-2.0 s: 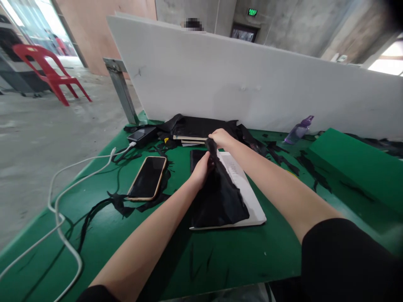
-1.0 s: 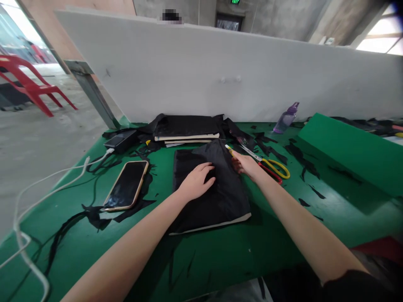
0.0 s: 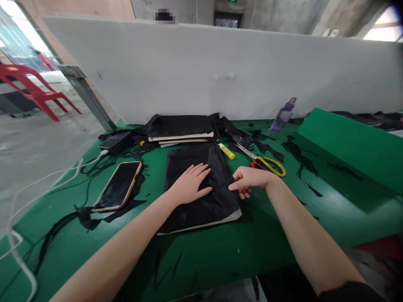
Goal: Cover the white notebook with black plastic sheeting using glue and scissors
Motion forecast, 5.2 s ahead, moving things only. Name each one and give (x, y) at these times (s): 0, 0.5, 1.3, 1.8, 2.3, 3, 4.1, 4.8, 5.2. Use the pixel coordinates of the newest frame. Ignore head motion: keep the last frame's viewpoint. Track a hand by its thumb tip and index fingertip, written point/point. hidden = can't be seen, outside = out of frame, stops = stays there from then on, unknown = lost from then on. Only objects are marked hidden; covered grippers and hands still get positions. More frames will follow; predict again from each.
left hand: (212, 189)/(213, 170) (211, 188)/(213, 170) (211, 188)/(211, 170) (212, 187)/(212, 170) (210, 185)/(211, 170) (221, 154)/(214, 145) (221, 157)/(215, 146) (219, 156)/(215, 146) (212, 150)/(208, 144)
right hand: (229, 190)/(240, 191) (234, 203)/(227, 189) (229, 193)/(226, 186) (231, 200)/(228, 191) (238, 199)/(234, 197) (238, 171)/(238, 170) (228, 184)/(221, 165) (220, 159)/(222, 151) (230, 153)/(225, 153)

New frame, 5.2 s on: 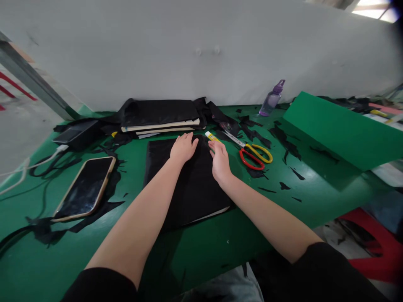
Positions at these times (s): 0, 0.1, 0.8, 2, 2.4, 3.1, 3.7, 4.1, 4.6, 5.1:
left hand: (198, 139)/(194, 133) (198, 140)/(194, 135) (194, 140)/(193, 138) (191, 137)/(189, 132) (189, 134)/(188, 127) (197, 140)/(197, 134) (192, 136)/(195, 131) (191, 135)/(196, 131) (187, 133)/(191, 130) (184, 132)/(188, 130)
right hand: (218, 143)/(212, 142) (220, 142)/(213, 142) (210, 114)/(205, 111) (204, 133)/(199, 132) (210, 133)/(203, 131) (209, 134)/(203, 133) (208, 132)/(203, 130) (205, 133)/(205, 131) (205, 129)/(206, 126) (205, 126)/(205, 122)

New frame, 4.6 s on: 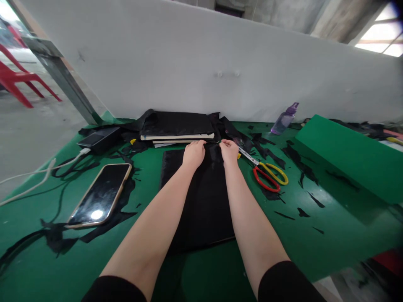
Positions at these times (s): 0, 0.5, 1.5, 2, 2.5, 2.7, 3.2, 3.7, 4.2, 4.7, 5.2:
left hand: (203, 146)/(206, 144) (200, 146)/(204, 144) (203, 141)/(203, 146) (206, 142)/(202, 147) (207, 142)/(205, 148) (207, 144)/(207, 147) (210, 146)/(212, 143) (211, 147)/(214, 143) stops
right hand: (221, 144)/(221, 141) (221, 141)/(221, 137) (220, 143)/(219, 140) (220, 145)/(218, 141) (217, 144)/(218, 140) (216, 142)/(220, 139) (217, 137)/(216, 146) (212, 149)/(215, 151) (213, 149)/(214, 145) (215, 149)/(214, 145) (217, 144)/(212, 141)

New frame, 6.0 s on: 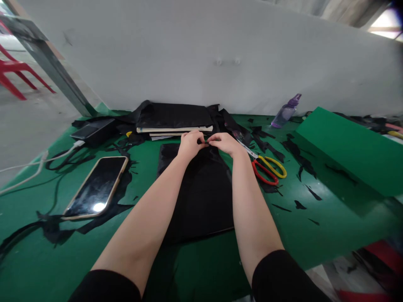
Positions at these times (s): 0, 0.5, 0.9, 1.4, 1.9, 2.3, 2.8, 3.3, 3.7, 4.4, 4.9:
left hand: (208, 143)/(203, 144) (208, 139)/(207, 136) (207, 138)/(209, 137) (213, 138)/(210, 141) (214, 142)/(214, 143) (213, 141)/(214, 142) (213, 138)/(215, 139) (214, 138)/(216, 139) (211, 132)/(214, 136) (214, 135)/(213, 139) (215, 137)/(214, 140)
right hand: (211, 143)/(206, 143) (217, 133)/(214, 134) (221, 131)/(219, 130) (217, 142)/(217, 140) (218, 145)/(217, 141) (218, 144)/(219, 140) (219, 140)/(219, 136) stops

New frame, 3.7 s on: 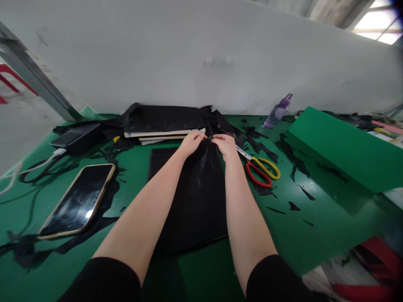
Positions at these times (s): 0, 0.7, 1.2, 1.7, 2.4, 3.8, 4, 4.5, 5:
left hand: (203, 135)/(207, 139) (206, 138)/(206, 142) (207, 140)/(207, 143) (207, 140)/(208, 140) (207, 140)/(208, 140) (206, 138)/(204, 145) stops
right hand: (213, 140)/(212, 137) (213, 140)/(212, 137) (213, 142)/(212, 139) (210, 143)/(209, 140) (208, 143)/(208, 141) (209, 136)/(209, 143) (206, 140)/(207, 143) (206, 141)/(206, 141) (206, 140)/(208, 147)

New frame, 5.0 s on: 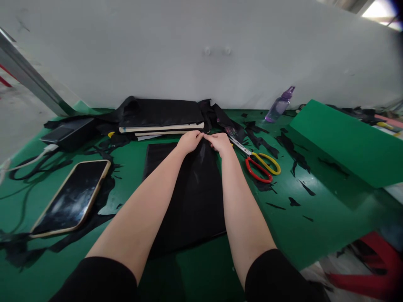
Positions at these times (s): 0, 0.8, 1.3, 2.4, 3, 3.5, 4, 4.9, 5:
black plastic sheet: (191, 192) (194, 195) (193, 195) (193, 198) (164, 206) stops
smartphone in beige case: (72, 196) (72, 196) (72, 196) (72, 196) (72, 196) (73, 192) (61, 186) (57, 192) (59, 194)
left hand: (203, 134)/(201, 141) (205, 138)/(200, 138) (204, 135)/(200, 140) (205, 139)/(201, 138) (181, 152)/(178, 134) (82, 214)/(51, 186) (68, 204)/(29, 186) (78, 206)/(33, 188) (78, 208)/(43, 191)
right hand: (204, 135)/(206, 142) (211, 162)/(214, 162) (215, 172)/(217, 180) (222, 202)/(238, 206) (232, 165)/(231, 182) (101, 249)/(98, 255) (89, 171)/(75, 178) (56, 159)/(78, 153) (60, 167)/(86, 153)

